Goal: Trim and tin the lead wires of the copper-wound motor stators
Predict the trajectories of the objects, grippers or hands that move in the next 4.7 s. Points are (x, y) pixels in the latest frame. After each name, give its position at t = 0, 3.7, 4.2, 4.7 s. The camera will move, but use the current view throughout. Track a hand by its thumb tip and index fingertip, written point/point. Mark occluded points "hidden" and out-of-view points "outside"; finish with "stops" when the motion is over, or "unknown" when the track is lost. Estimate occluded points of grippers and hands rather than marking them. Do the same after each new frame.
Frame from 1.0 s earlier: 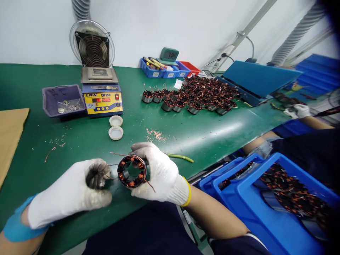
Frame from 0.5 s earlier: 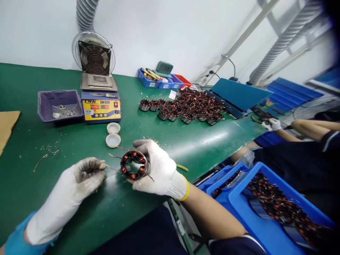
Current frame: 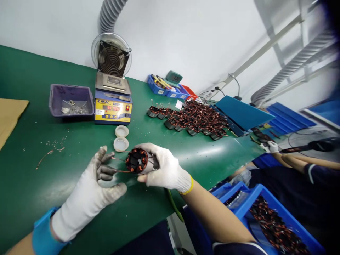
copper-wound motor stator: (137, 161) (117, 66) (127, 83) (112, 177)
left hand: (125, 180)/(108, 152) (117, 172)/(117, 157) (120, 175)/(114, 155) (127, 181)/(115, 165)
right hand: (136, 179)/(134, 149) (109, 65)/(117, 68) (115, 100)/(124, 93) (115, 214)/(126, 166)

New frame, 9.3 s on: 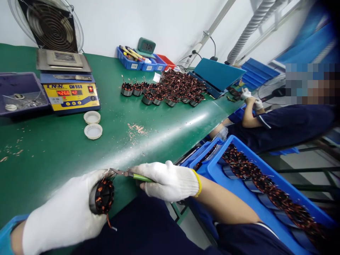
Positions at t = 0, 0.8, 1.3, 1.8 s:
copper-wound motor stator: (101, 196) (82, 177) (69, 164) (68, 166)
green-handled wire cutters: (133, 176) (131, 177) (129, 174) (120, 178)
right hand: (144, 189)/(128, 180) (141, 190)/(136, 191) (135, 205)/(118, 179) (118, 216)/(110, 179)

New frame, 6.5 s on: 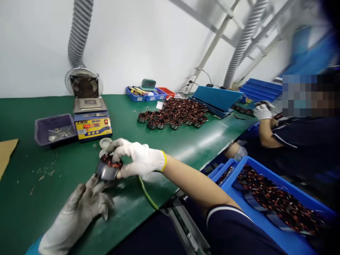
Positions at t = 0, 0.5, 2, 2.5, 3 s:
copper-wound motor stator: (109, 167) (81, 191) (91, 205) (86, 197) (89, 186)
green-handled wire cutters: (146, 193) (146, 193) (146, 193) (146, 193) (140, 180)
left hand: (85, 178)/(105, 177) (98, 194)/(74, 172) unknown
right hand: (116, 175)/(114, 164) (104, 183)/(98, 187) (114, 192)/(116, 200) (126, 181)/(118, 198) (117, 201)/(120, 173)

